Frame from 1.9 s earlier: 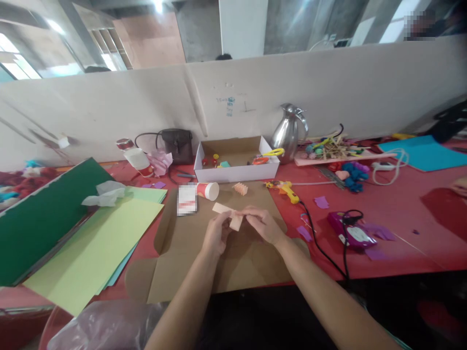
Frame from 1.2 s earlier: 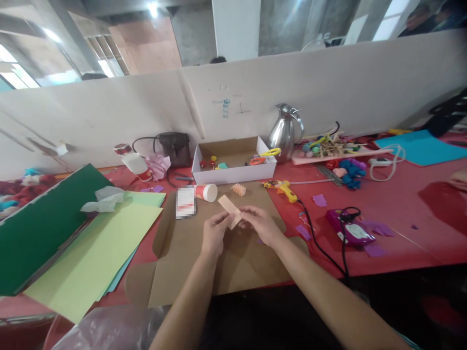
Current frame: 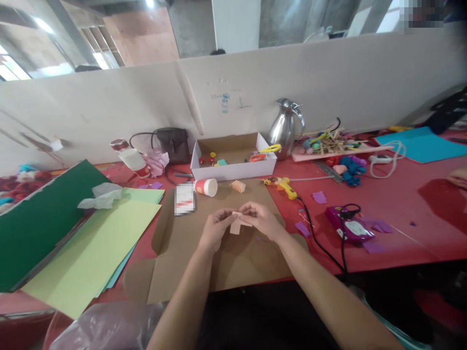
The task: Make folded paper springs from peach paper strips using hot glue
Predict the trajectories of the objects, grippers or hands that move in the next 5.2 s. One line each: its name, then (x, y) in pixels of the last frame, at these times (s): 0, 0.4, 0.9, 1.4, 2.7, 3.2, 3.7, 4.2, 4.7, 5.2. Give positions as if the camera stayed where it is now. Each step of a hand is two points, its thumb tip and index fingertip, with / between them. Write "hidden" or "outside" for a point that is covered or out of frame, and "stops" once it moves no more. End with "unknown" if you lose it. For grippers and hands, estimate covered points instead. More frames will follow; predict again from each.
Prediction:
peach folded paper spring: (237, 222) (232, 215) (236, 211) (236, 210) (227, 208) (228, 216) (225, 213) stops
left hand: (238, 215)/(238, 212) (229, 211)/(228, 211) (233, 214)/(230, 210) (232, 212)/(229, 211) (231, 210)/(228, 209) (231, 219)/(228, 214) stops

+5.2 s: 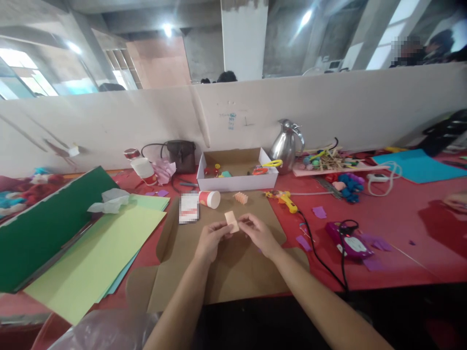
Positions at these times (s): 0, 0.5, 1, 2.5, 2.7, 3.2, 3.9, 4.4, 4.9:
peach folded paper spring: (232, 223) (223, 219) (224, 218) (225, 218) (225, 218) (225, 219) (232, 226) (233, 226) (234, 231)
yellow hot glue gun: (285, 200) (283, 200) (283, 199) (250, 223) (251, 223) (266, 208) (283, 205) stops
left hand: (233, 226)/(233, 224) (224, 221)/(225, 219) (225, 221)/(227, 220) (227, 222)/(228, 221) (227, 222)/(228, 223) (226, 221)/(228, 223) (233, 228)/(233, 229) (233, 229)/(233, 231) (234, 231)/(235, 227)
right hand: (242, 222)/(240, 222) (285, 206)/(286, 203) (276, 202)/(276, 202) (253, 231)/(253, 224) (253, 231)/(253, 224) (265, 215)/(266, 215) (252, 220)/(247, 218) (238, 226)/(236, 225) (239, 228)/(238, 228)

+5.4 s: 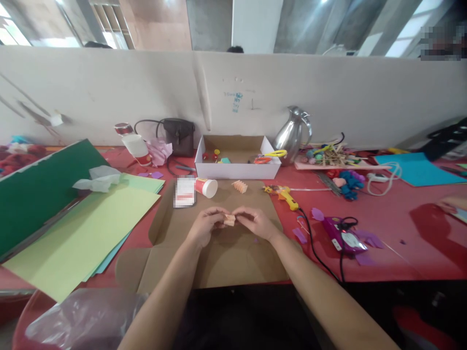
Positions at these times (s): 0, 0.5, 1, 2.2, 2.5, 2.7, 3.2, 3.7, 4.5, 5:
peach folded paper spring: (230, 220) (229, 218) (232, 212) (232, 210) (232, 213) (232, 210) (232, 214) (228, 207) (234, 208) (233, 207)
left hand: (227, 216)/(229, 214) (225, 214)/(228, 211) (231, 218)/(232, 212) (232, 214)/(232, 210) (232, 216)/(231, 213) (231, 214)/(231, 206) (231, 216)/(232, 214) (228, 212)/(230, 201) (225, 214)/(223, 202) (223, 213)/(220, 201)
right hand: (238, 218)/(231, 217) (234, 225)/(229, 216) (235, 219)/(233, 215) (235, 213)/(233, 213) (233, 214)/(234, 218) (235, 212)/(234, 212) (235, 215)/(233, 218) (231, 220)/(234, 202) (239, 215)/(240, 202) (243, 213)/(242, 203)

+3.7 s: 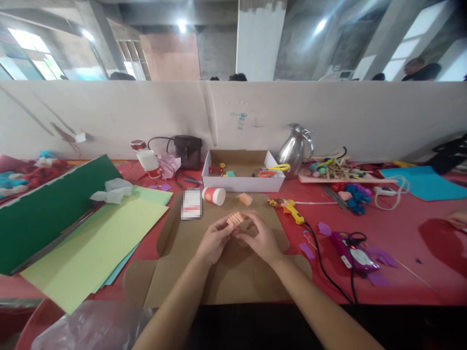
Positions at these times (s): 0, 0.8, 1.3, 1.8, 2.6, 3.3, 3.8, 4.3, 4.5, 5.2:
left hand: (235, 225)/(237, 213) (232, 226)/(230, 214) (230, 225)/(227, 214) (234, 229)/(229, 215) (238, 227)/(234, 218) (237, 229)/(236, 227) (235, 226)/(237, 221) (240, 229)/(235, 214) (239, 228)/(236, 218) (236, 221)/(234, 210)
right hand: (238, 233)/(240, 214) (246, 227)/(246, 215) (249, 226)/(248, 216) (246, 227)/(246, 213) (239, 232)/(236, 219) (241, 228)/(241, 228) (240, 227)/(240, 222) (246, 226)/(243, 222) (249, 228)/(242, 221) (257, 228)/(251, 219)

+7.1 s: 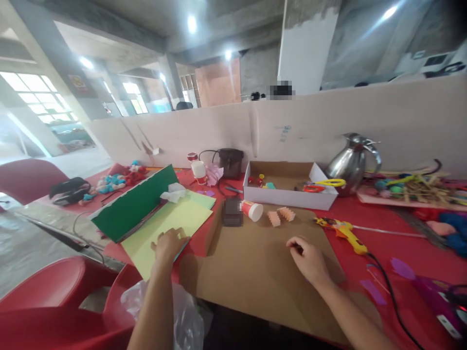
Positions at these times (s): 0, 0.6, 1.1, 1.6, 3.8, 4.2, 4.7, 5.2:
light green paper sheet: hidden hidden hidden hidden hidden (191, 219) (189, 215) (210, 209)
yellow-green paper sheets: (166, 230) (166, 229) (159, 232) (164, 227) (155, 230) (154, 228) (157, 227) (151, 233)
left hand: (187, 234)/(183, 230) (189, 235)/(189, 242) (169, 235)/(172, 224) (177, 230)/(184, 223) (177, 223)/(174, 228) (178, 222)/(173, 230) (179, 218)/(178, 225) (192, 220)/(185, 204)

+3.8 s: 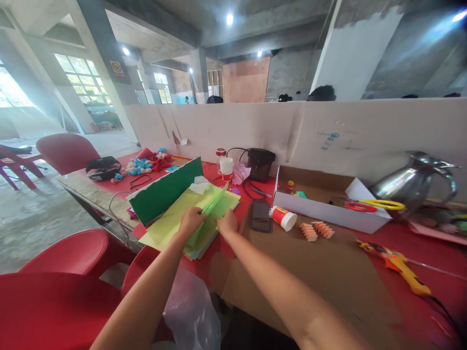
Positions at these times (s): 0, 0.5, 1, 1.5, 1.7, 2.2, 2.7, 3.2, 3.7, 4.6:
light green paper sheet: hidden (218, 213) (218, 209) (256, 209) (301, 271) (298, 305) (324, 332) (315, 298) (313, 296) (319, 305)
left hand: (204, 216)/(201, 220) (208, 215)/(201, 222) (209, 211)/(206, 217) (222, 215)/(215, 197) (252, 204)/(254, 206) (255, 303)/(232, 265) (248, 301)/(255, 305) (263, 268)/(255, 270) (261, 268)/(255, 253) (261, 271)/(262, 267)

